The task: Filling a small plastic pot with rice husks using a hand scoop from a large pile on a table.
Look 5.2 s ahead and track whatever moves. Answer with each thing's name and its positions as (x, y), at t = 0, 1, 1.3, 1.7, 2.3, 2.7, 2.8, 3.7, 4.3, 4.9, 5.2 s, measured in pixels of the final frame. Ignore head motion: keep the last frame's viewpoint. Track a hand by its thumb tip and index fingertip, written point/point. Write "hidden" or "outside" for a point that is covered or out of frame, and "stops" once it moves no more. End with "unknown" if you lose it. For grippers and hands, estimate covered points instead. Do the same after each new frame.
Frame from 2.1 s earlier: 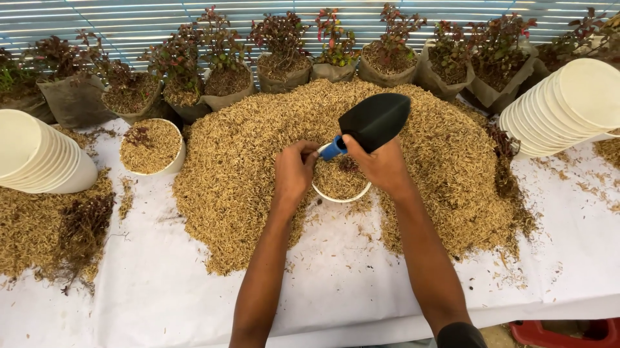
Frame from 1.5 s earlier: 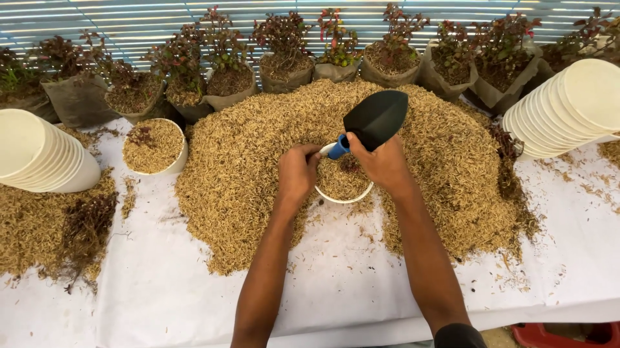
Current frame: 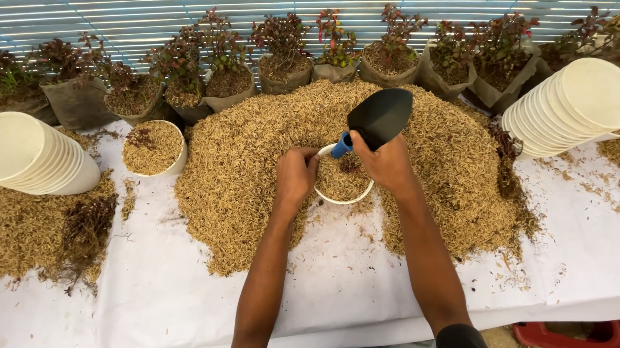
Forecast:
black hand scoop with blue handle: (373, 124) (377, 121) (385, 118) (376, 124) (391, 119) (383, 122) (394, 118) (389, 117) (379, 120) (400, 115) (388, 117)
right hand: (352, 133)/(355, 133) (358, 124)/(357, 135) (360, 126)/(365, 136) (352, 134)/(359, 116) (366, 122)/(366, 129) (362, 129)/(363, 131) (366, 120)/(366, 118) (366, 128)/(368, 133) (357, 128)/(357, 133) (371, 118)/(375, 116) (367, 125)/(365, 121)

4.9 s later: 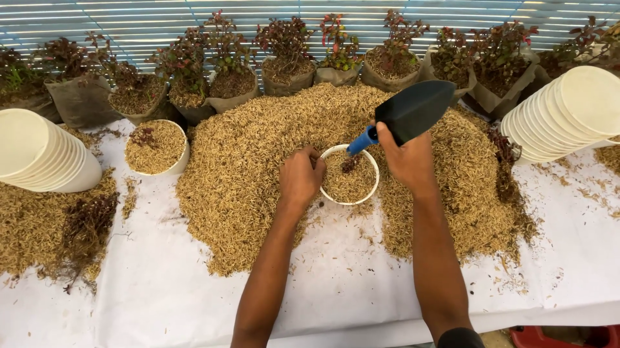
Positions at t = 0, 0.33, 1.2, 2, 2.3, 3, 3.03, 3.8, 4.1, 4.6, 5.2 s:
black hand scoop with blue handle: (402, 118) (390, 119) (377, 125) (385, 121) (396, 118) (399, 117) (401, 117) (378, 124) (377, 125) (384, 124) (388, 121)
right hand: (373, 120)/(377, 118) (369, 127)/(367, 124) (355, 130)/(352, 126) (364, 137)/(370, 146) (369, 120)/(371, 140) (373, 120)/(382, 151) (370, 121)/(380, 151) (353, 134)/(357, 118) (353, 135)/(353, 120) (362, 126)/(364, 139) (369, 132)/(380, 161)

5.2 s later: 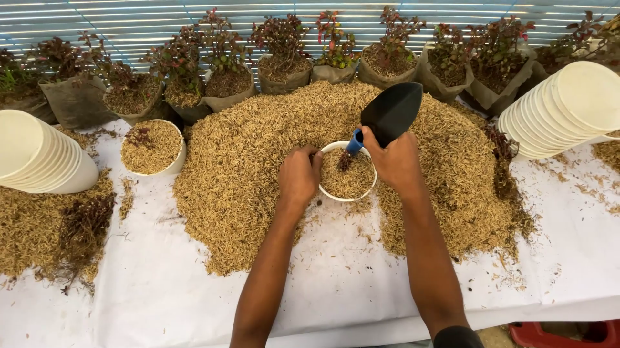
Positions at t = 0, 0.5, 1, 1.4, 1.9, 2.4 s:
black hand scoop with blue handle: (385, 119) (377, 121) (390, 117) (397, 118) (389, 118) (386, 118)
right hand: (366, 130)/(377, 159) (354, 121)/(360, 143) (367, 123)/(377, 152) (373, 119)/(380, 151) (369, 125)/(382, 154) (361, 129)/(362, 139)

